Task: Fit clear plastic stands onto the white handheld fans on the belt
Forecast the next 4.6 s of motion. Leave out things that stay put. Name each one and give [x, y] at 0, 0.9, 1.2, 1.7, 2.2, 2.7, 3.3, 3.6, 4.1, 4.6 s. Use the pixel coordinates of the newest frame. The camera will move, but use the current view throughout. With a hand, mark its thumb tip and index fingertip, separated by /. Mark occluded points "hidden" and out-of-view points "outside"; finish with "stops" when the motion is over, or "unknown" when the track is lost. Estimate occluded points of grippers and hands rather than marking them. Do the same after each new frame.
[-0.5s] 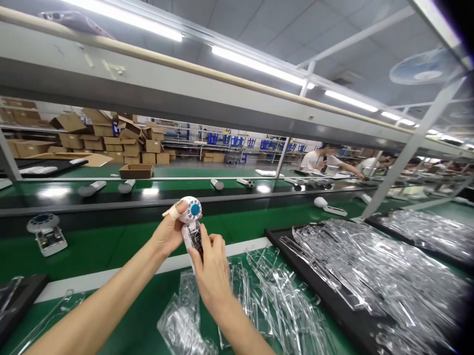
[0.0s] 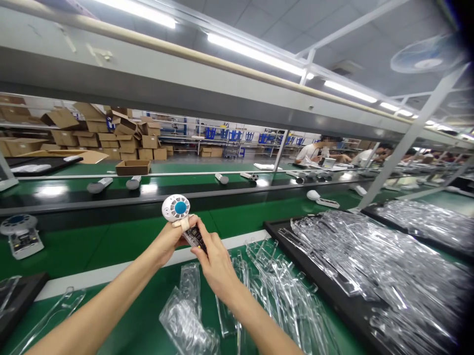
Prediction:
white handheld fan: [185, 221] [144, 223] [47, 270] stops
clear plastic stand: [196, 237] [154, 227] [140, 229] stops
clear plastic bag: [185, 324] [185, 324] [185, 324] [194, 331] [161, 330] outside [88, 344] outside hidden hidden
clear plastic bag: [190, 281] [190, 281] [190, 281] [190, 279] [188, 292] [165, 264] [60, 340] outside outside outside
left hand: [199, 216]/[198, 218] [145, 218]/[137, 218] [86, 274]/[78, 272] [187, 297]/[175, 301] [149, 297]/[153, 303] [118, 273]/[106, 271] [97, 259]/[109, 248] [126, 290]/[137, 282] outside [171, 345]/[189, 291]
right hand: [197, 243]/[199, 218] [211, 288]/[220, 279] [204, 279]/[210, 277] [184, 265]/[188, 266] [183, 262]/[183, 268] [172, 239]/[173, 246] outside outside outside [188, 301]/[186, 314]

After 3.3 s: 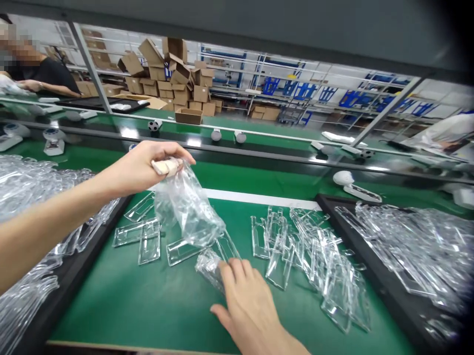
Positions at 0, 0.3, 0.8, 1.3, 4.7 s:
white handheld fan: [355, 186] [355, 186] [355, 186] [355, 186] [237, 150]
clear plastic bag: [191, 207] [203, 243] [180, 342] [221, 334] hidden
clear plastic bag: [167, 205] [156, 229] [148, 297] [160, 280] hidden
clear plastic bag: [210, 268] [227, 282] [226, 282] [228, 254] hidden
left hand: [186, 165]/[190, 162] [205, 192]/[209, 192] [214, 265]/[231, 271] [244, 232]/[251, 210] [253, 125]/[245, 128]
right hand: [217, 304]/[221, 270] [247, 297]/[241, 301] [246, 283]/[243, 293] [254, 214]/[252, 222] [222, 218]/[212, 195]

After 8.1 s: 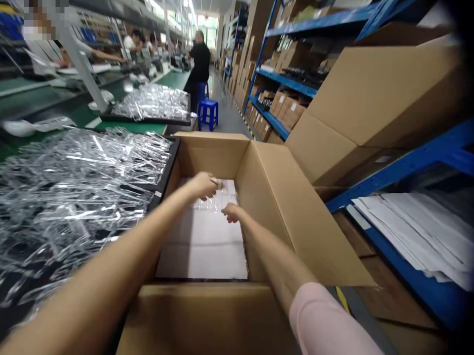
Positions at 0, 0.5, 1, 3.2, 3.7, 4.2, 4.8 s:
bundle of bagged clear stands: [210, 204] [210, 204] [209, 206] [219, 165] hidden hidden hidden
left hand: [219, 188]/[216, 188] [184, 212]/[172, 211] [196, 197]/[187, 202] [227, 150]/[223, 156] unknown
right hand: [219, 209]/[223, 209] [232, 210]/[235, 209] [222, 197]/[226, 200] [225, 158]/[214, 163] unknown

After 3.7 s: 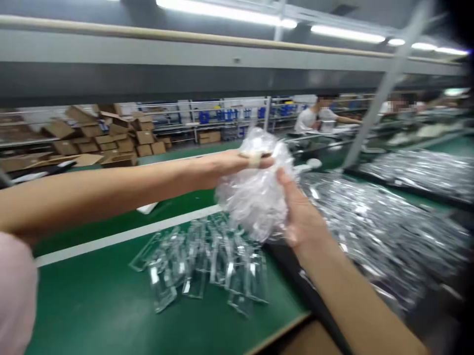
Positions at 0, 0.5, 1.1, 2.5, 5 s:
bundle of bagged clear stands: [254, 187] [75, 285] [79, 295] [61, 286] [61, 286]
left hand: [281, 162]/[273, 172] [56, 254]/[80, 253] [61, 256]/[69, 256] outside unknown

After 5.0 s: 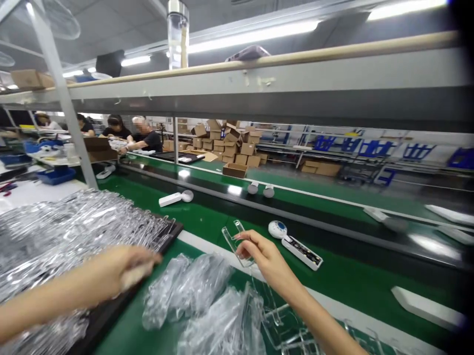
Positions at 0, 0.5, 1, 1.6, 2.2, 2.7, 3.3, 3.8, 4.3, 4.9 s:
white handheld fan: [176, 198] hidden hidden [264, 214] [238, 192] [209, 195] [162, 190] stops
white handheld fan: [295, 245] [295, 245] [295, 245] [295, 245] [295, 245] [295, 245] [222, 208] [239, 203] [233, 193] [244, 199]
clear plastic stand: [238, 247] [288, 225] [301, 216] [270, 227] [246, 200] [211, 205] [164, 194] stops
clear plastic stand: hidden hidden hidden hidden hidden hidden [262, 263] [240, 210] [239, 206] [250, 215]
right hand: [246, 241]/[237, 242] [268, 248]/[269, 235] [275, 236]/[279, 225] [257, 244]/[270, 223] [273, 202]/[262, 204] [259, 250]/[246, 243] [288, 290]/[265, 274] [245, 225]/[252, 209] [248, 233]/[253, 209] [268, 213]/[256, 228]

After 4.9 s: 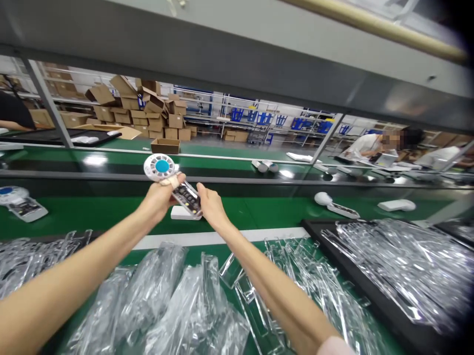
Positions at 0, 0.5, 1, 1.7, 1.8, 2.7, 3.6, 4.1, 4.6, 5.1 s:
white handheld fan: [176, 183] [19, 222] [19, 222] [19, 222] [19, 222] [19, 222] hidden hidden hidden hidden
white handheld fan: [184, 213] [184, 213] [176, 196] [212, 216] [223, 217] [258, 213] [200, 210] [205, 208] stops
white handheld fan: [335, 205] [335, 205] [335, 205] [335, 205] [335, 205] [335, 205] [335, 205] [301, 207] [397, 202] hidden
clear plastic stand: [188, 198] [12, 235] [12, 235] [12, 235] [12, 235] [12, 235] hidden hidden hidden hidden
clear plastic stand: hidden hidden [231, 259] [257, 268] hidden hidden [210, 219] stops
clear plastic stand: hidden hidden hidden hidden hidden hidden hidden hidden [281, 214] [250, 216]
left hand: [183, 176]/[179, 178] [184, 209]/[182, 194] [195, 192]/[187, 175] [204, 176]/[204, 176] [211, 176]/[210, 176] [239, 188]/[232, 191] [192, 191]/[179, 189] [268, 196]/[255, 201] [278, 177]/[261, 176] [261, 185]/[240, 183]
right hand: [206, 185]/[198, 202] [218, 260]/[224, 254] [231, 269]/[222, 247] unknown

